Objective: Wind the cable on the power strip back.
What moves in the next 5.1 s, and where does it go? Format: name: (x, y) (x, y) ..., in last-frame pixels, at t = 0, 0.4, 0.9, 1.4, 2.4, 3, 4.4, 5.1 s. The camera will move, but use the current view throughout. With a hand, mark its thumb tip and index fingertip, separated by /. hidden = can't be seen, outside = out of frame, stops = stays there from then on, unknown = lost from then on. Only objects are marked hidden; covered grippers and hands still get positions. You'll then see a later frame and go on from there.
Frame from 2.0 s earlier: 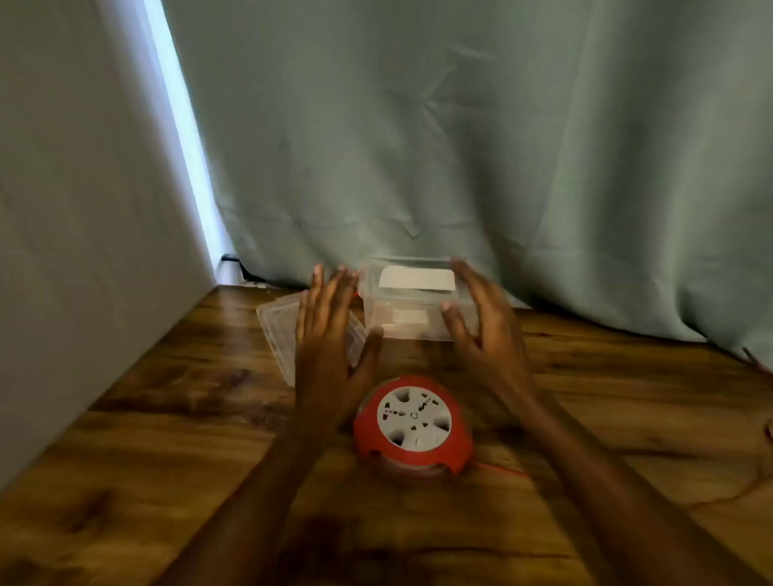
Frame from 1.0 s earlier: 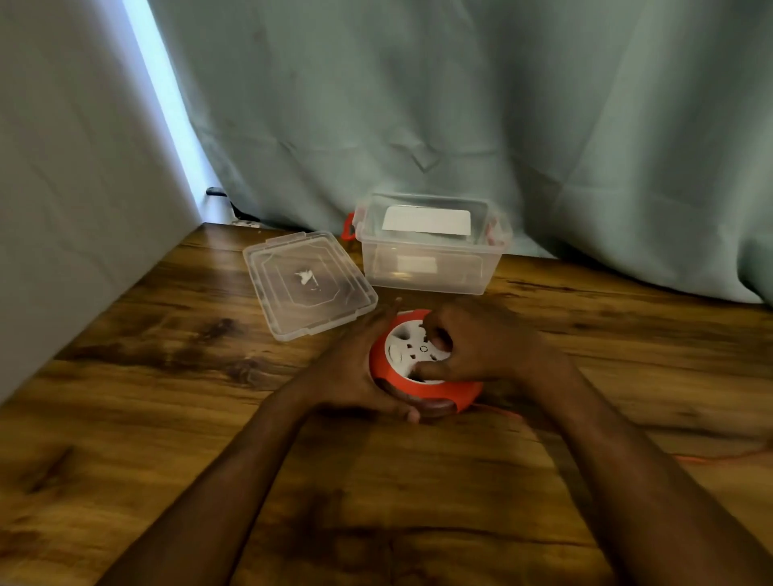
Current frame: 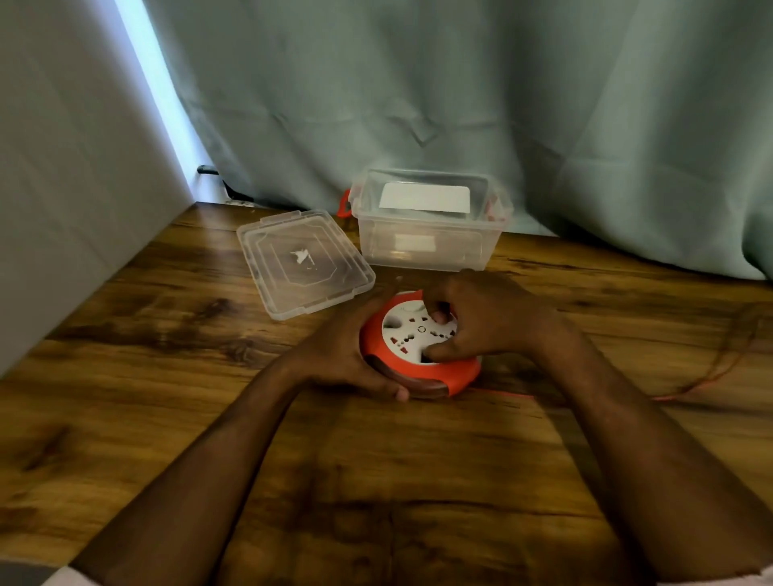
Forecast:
right hand: (419, 355)/(441, 324) (406, 331)/(415, 318) (439, 344)/(423, 294) (399, 340)/(435, 331) (419, 353)/(442, 327) (444, 340)/(410, 306) (446, 336)/(417, 307) (435, 355)/(441, 315)

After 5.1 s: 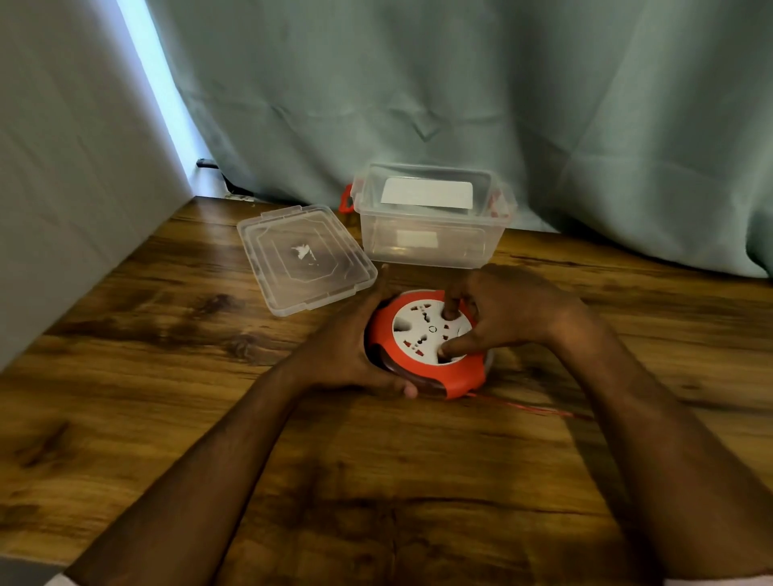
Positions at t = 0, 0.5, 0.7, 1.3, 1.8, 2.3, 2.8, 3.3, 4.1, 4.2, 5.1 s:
left hand: (415, 389)/(414, 281) (417, 387)/(415, 277) (418, 387)/(416, 277) (417, 390)/(416, 279) (422, 385)/(410, 269) (418, 388)/(404, 268) (416, 387)/(406, 272) (419, 385)/(410, 274) (412, 396)/(412, 278) stops
right hand: (437, 352)/(443, 312) (416, 333)/(454, 335) (454, 331)/(431, 310) (445, 350)/(434, 307) (412, 335)/(450, 329) (448, 333)/(416, 297) (441, 347)/(434, 306) (411, 326)/(444, 325) (446, 348)/(426, 306) (441, 352)/(434, 309) (446, 332)/(414, 306)

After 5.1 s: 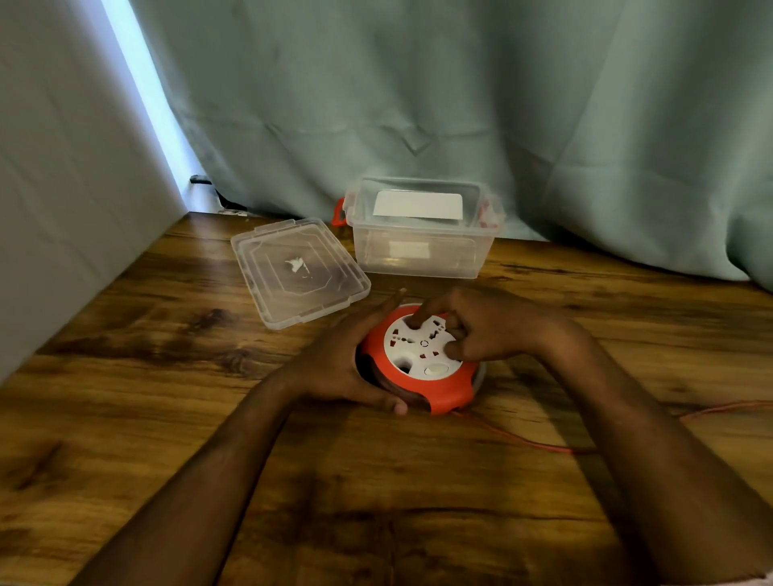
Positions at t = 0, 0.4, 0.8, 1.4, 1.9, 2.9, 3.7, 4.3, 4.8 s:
red and white round power strip reel with cable: (422, 356) (424, 360) (418, 354) (411, 361) (414, 356) (436, 331) (436, 335) (437, 338) (446, 338)
left hand: (410, 408)/(409, 289) (407, 412)/(407, 291) (405, 405)/(405, 290) (400, 419)/(400, 298) (392, 407)/(397, 294) (430, 379)/(433, 277) (421, 377)/(432, 280) (424, 379)/(434, 279) (418, 383)/(435, 284)
right hand: (439, 342)/(407, 317) (442, 358)/(411, 321) (416, 361)/(439, 334) (387, 348)/(412, 341) (433, 354)/(413, 317) (417, 329)/(450, 306) (452, 333)/(423, 299) (446, 342)/(440, 307) (421, 333)/(455, 326)

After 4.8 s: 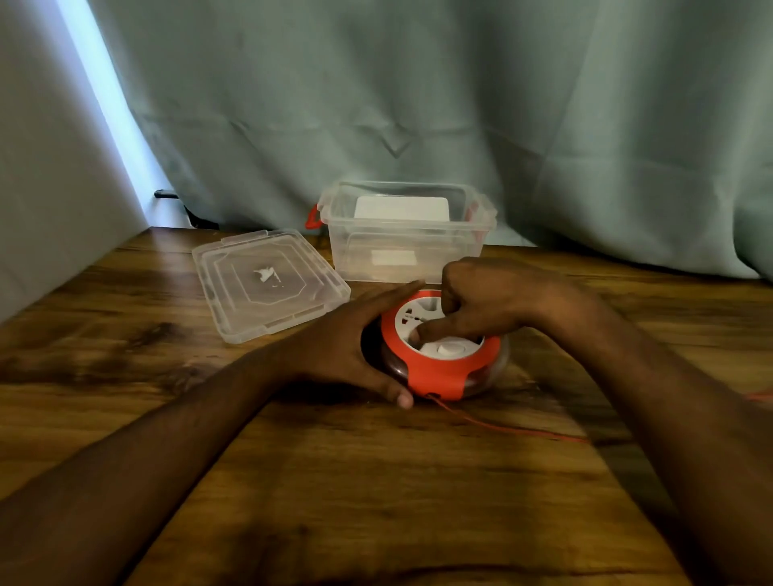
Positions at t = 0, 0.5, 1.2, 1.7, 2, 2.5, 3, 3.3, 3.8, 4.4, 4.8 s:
left hand: (408, 399)/(423, 282) (407, 390)/(412, 274) (415, 378)/(408, 265) (416, 380)/(408, 254) (414, 376)/(404, 252) (417, 373)/(404, 257) (414, 378)/(406, 257) (414, 376)/(401, 249) stops
right hand: (410, 336)/(450, 327) (461, 335)/(422, 306) (412, 312)/(463, 324) (461, 327)/(416, 302) (453, 331)/(432, 298) (419, 329)/(464, 314) (455, 325)/(419, 296) (452, 331)/(424, 298) (416, 325)/(465, 321) (462, 324)/(415, 299) (446, 334)/(431, 301)

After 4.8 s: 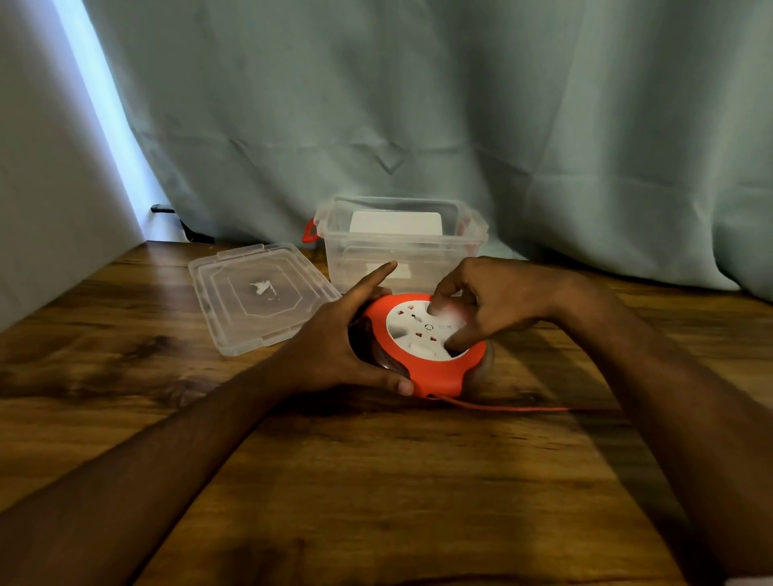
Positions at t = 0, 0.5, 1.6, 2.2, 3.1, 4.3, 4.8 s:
right hand: (441, 344)/(425, 312) (408, 334)/(459, 326) (433, 343)/(435, 314) (431, 320)/(434, 323) (429, 345)/(441, 322) (455, 340)/(415, 313) (420, 343)/(452, 328)

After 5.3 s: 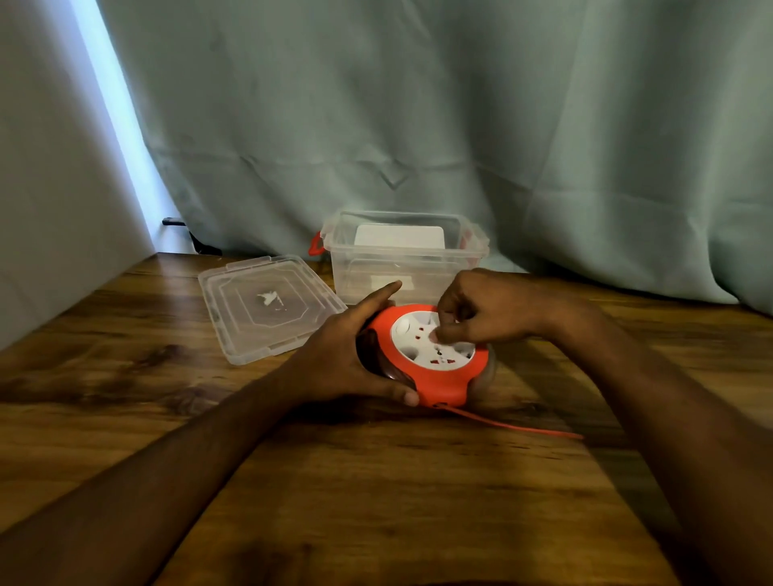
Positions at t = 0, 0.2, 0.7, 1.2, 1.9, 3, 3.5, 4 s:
right hand: (430, 333)/(448, 340) (455, 348)/(418, 317) (441, 354)/(439, 325) (420, 335)/(460, 348) (442, 359)/(434, 326) (453, 350)/(419, 319) (428, 357)/(458, 340) (430, 334)/(448, 338)

